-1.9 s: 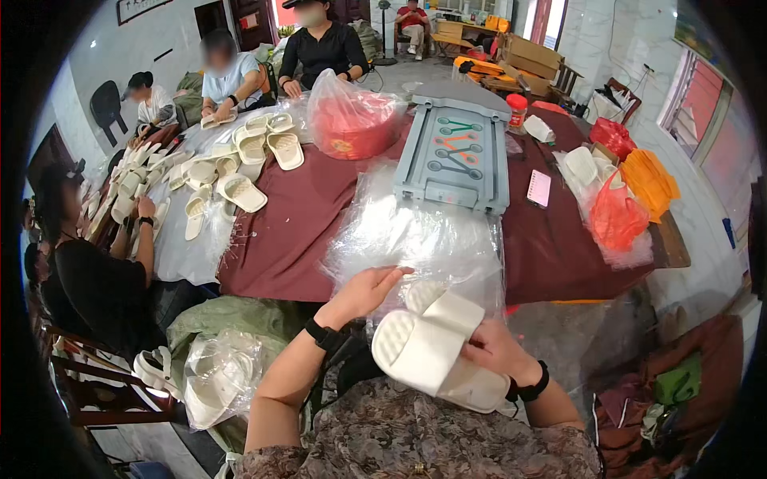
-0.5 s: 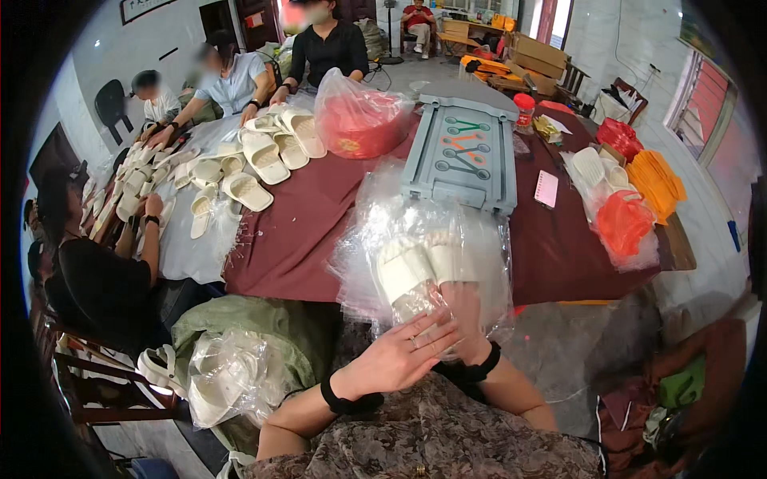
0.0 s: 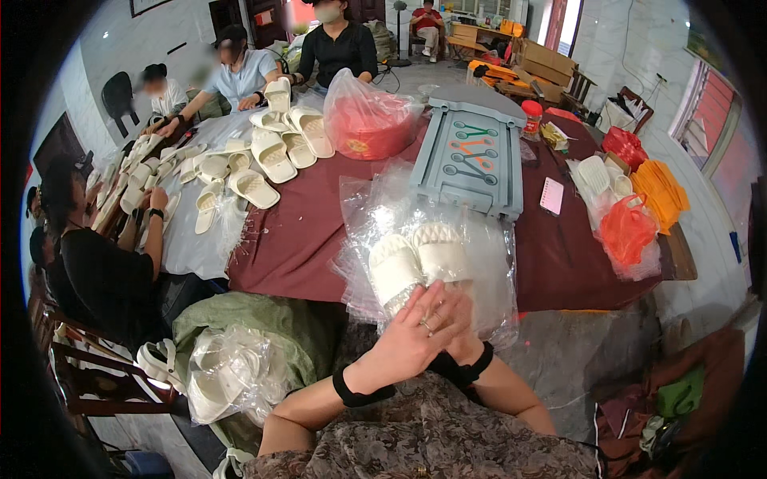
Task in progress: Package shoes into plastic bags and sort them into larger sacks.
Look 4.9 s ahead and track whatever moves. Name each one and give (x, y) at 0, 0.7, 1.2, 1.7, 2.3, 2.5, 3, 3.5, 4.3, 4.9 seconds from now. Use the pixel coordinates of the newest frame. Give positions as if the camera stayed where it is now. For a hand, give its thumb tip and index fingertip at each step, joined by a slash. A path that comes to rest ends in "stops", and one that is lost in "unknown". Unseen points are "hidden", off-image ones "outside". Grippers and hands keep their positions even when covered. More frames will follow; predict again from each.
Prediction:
pair of cream slide slippers: (419, 273) (410, 248) (412, 252) (413, 254) (378, 258) (363, 267) (226, 322) (215, 355) (228, 368) (225, 349)
clear plastic bag: (437, 275) (426, 266) (427, 274) (417, 274) (381, 280) (369, 288) (219, 327) (227, 366) (240, 381) (232, 361)
left hand: (440, 344)/(464, 321) (407, 344)/(425, 316) (370, 293)/(351, 272) (412, 316)/(405, 286) (401, 305)/(370, 269) (380, 305)/(351, 274) (227, 357)/(202, 323) (215, 360)/(206, 345) (285, 406)/(241, 384) (241, 376)/(233, 382)
right hand: (427, 309)/(420, 295) (405, 285)/(413, 260) (523, 275)/(510, 272) (443, 288)/(460, 266) (412, 322)/(409, 293) (405, 336)/(409, 295) (448, 304)/(460, 272) (440, 301)/(454, 270) unknown

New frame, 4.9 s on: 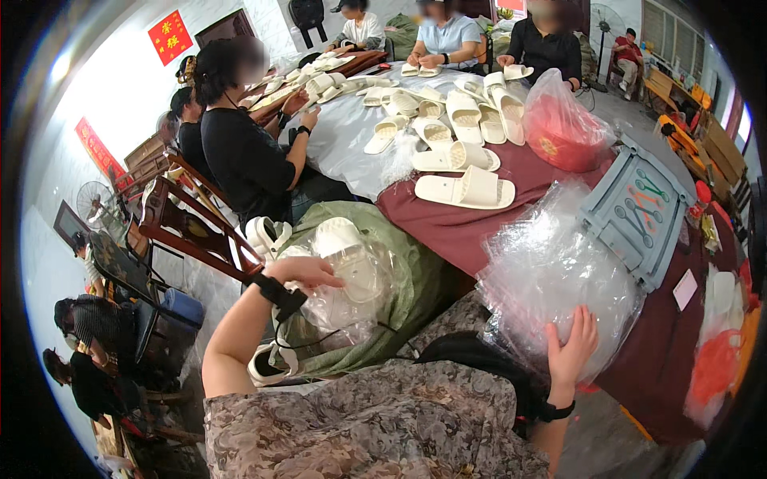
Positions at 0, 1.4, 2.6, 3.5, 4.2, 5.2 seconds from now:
pair of cream slide slippers: (461, 175) (515, 180) (578, 278) (561, 362) (566, 376) (586, 290)
clear plastic bag: (557, 285) (557, 285) (557, 285) (557, 285) (572, 286) (583, 279)
left hand: (338, 287)/(325, 288) (507, 161)/(510, 160) (542, 309)/(552, 285) (544, 316)/(561, 307) (566, 307)/(580, 287) (572, 307)/(590, 299)
right hand: (552, 326)/(580, 307) (552, 330)/(583, 311) (565, 277)/(584, 280) (573, 373)/(578, 348) (571, 383)/(579, 386) (583, 292)/(591, 292)

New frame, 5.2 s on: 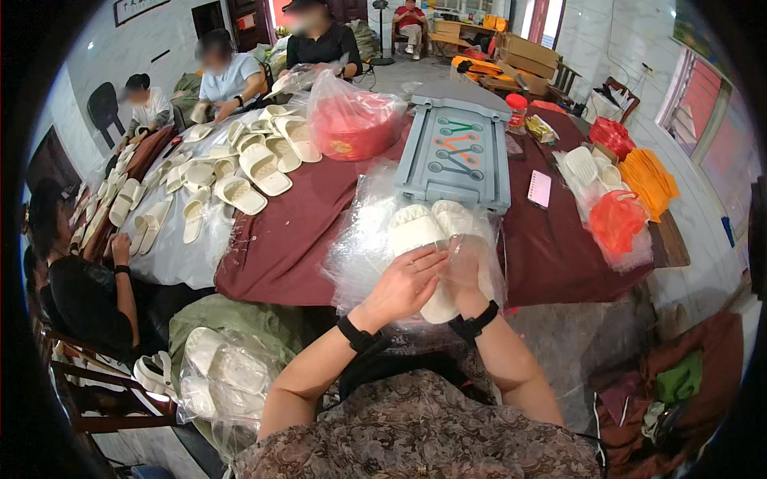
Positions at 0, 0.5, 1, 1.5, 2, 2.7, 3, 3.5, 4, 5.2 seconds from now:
pair of cream slide slippers: (441, 254) (437, 250) (410, 235) (384, 253) (393, 237) (392, 248) (394, 255) (399, 247) (359, 233) (219, 363)
clear plastic bag: (434, 245) (436, 257) (420, 252) (389, 269) (403, 254) (397, 258) (399, 267) (407, 265) (384, 259) (238, 368)
left hand: (434, 279)/(446, 262) (440, 305)/(456, 288) (405, 330)/(421, 314) (386, 300)/(359, 270) (385, 290)/(343, 263) (386, 304)/(343, 273) (386, 309)/(341, 281) (393, 303)/(349, 274) (380, 302)/(364, 274) unknown
right hand: (441, 255)/(449, 249) (437, 264)/(445, 258) (413, 232)/(421, 234) (425, 326)/(417, 306) (457, 247)/(468, 229) (436, 269)/(444, 252) (437, 272)/(448, 254) (444, 266)/(449, 252) (419, 241)/(396, 241) (244, 358)/(251, 361)

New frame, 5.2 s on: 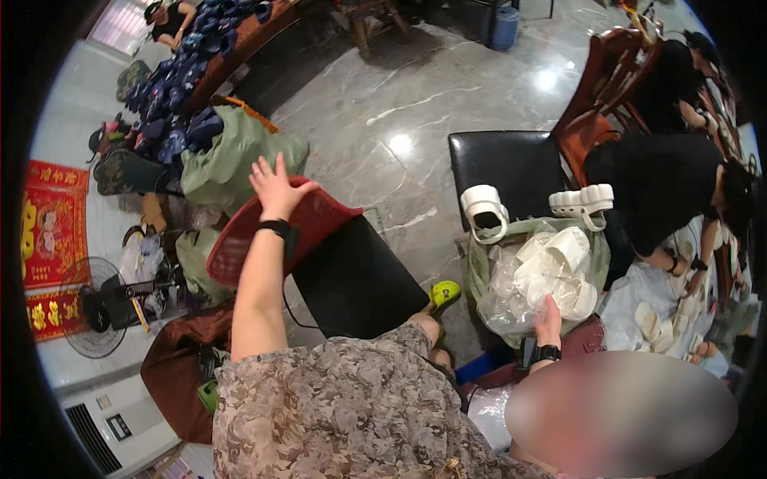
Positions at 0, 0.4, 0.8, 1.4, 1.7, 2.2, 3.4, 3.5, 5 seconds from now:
pair of cream slide slippers: (566, 273) (571, 272) (577, 283) (579, 287) (574, 284) (568, 277) (560, 266) stops
red-backed chair with black seat: (321, 261) (313, 271) (293, 309) (292, 362) (288, 360) hidden hidden hidden hidden
white clog with colorful charms: (484, 213) (484, 213) (484, 213) (484, 213) (484, 213) (484, 213) (517, 201) (515, 199) (505, 177)
white clog with small charms: (581, 204) (581, 204) (581, 204) (581, 204) (581, 204) (581, 204) (576, 213) (576, 214) (538, 210)
left hand: (317, 180)/(293, 152) (286, 207)/(261, 204) (225, 262)/(211, 262) (220, 365)/(203, 363) (216, 348)/(201, 349) (427, 246)/(432, 217) (480, 209)/(504, 181) (478, 196)/(499, 167) (486, 238)/(478, 230)
right hand: (552, 296)/(547, 292) (567, 295)/(561, 291) (577, 303)/(569, 297) (567, 307)/(567, 301) (569, 305)/(564, 301) (558, 300)/(563, 318) (596, 226)/(594, 234) (597, 227)/(596, 234) (600, 248)/(608, 250)

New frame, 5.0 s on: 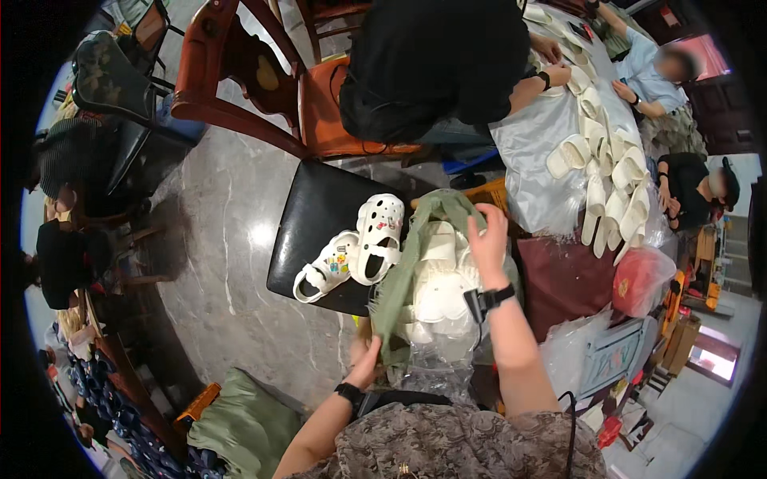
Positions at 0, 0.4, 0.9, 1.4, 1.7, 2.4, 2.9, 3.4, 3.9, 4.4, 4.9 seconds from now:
pair of cream slide slippers: (446, 263) (447, 268) (455, 274) (432, 268) (444, 273) (455, 265) (449, 280) (493, 341) (505, 357) hidden hidden
clear plastic bag: (446, 287) (445, 289) (444, 291) (425, 282) (437, 286) (446, 270) (445, 288) (489, 347) (500, 364) hidden hidden
large green woven sack: (437, 285) (433, 280) (441, 284) (430, 285) (436, 289) (441, 290) (450, 316) (447, 370) (445, 375) (453, 357) (422, 354)
left hand: (382, 340)/(370, 328) (394, 359)/(387, 350) (392, 368)/(389, 358) (392, 362)/(388, 358) (395, 366)/(386, 361) (413, 374)/(398, 363) (406, 385)/(404, 373) (384, 398)/(388, 386) (386, 394)/(387, 382) (399, 429)/(408, 415) (393, 291)/(377, 251)
right hand: (454, 222)/(462, 211) (479, 207)/(480, 201) (491, 197)/(484, 192) (427, 192)/(446, 175) (455, 189)/(453, 188) (490, 314)/(495, 304) (523, 377)/(517, 368) (469, 447)/(467, 442) (443, 447)/(439, 449) (423, 392)/(430, 387) (408, 404)/(410, 398)

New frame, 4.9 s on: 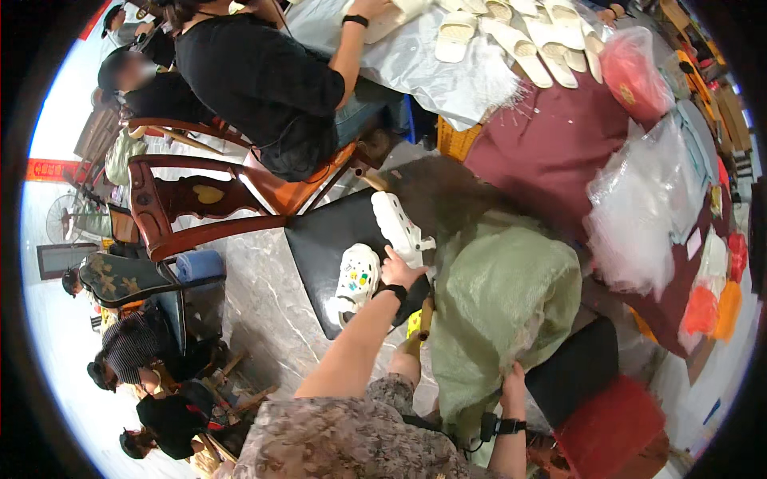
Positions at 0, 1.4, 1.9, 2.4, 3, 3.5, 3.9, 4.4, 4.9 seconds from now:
white clog with small charms: (399, 229) (329, 248) stops
large green woven sack: (501, 309) (502, 321) (481, 368) (453, 409) (413, 403) (372, 390) (328, 384) (263, 376) (233, 326)
left hand: (428, 270)/(390, 246) (337, 307)/(335, 295) (357, 402)/(359, 390) (326, 396)/(330, 384) (246, 354)/(244, 350) (231, 337)/(234, 331) (252, 302)/(266, 286) (257, 336)/(262, 334) (225, 253)/(231, 256)
right hand: (508, 367)/(507, 359) (503, 388)/(508, 381) (458, 415)/(459, 406) (425, 444)/(435, 435) (387, 437)/(401, 433) (334, 433)/(339, 431) (270, 400)/(274, 398) (232, 342)/(237, 340) (203, 290)/(208, 289)

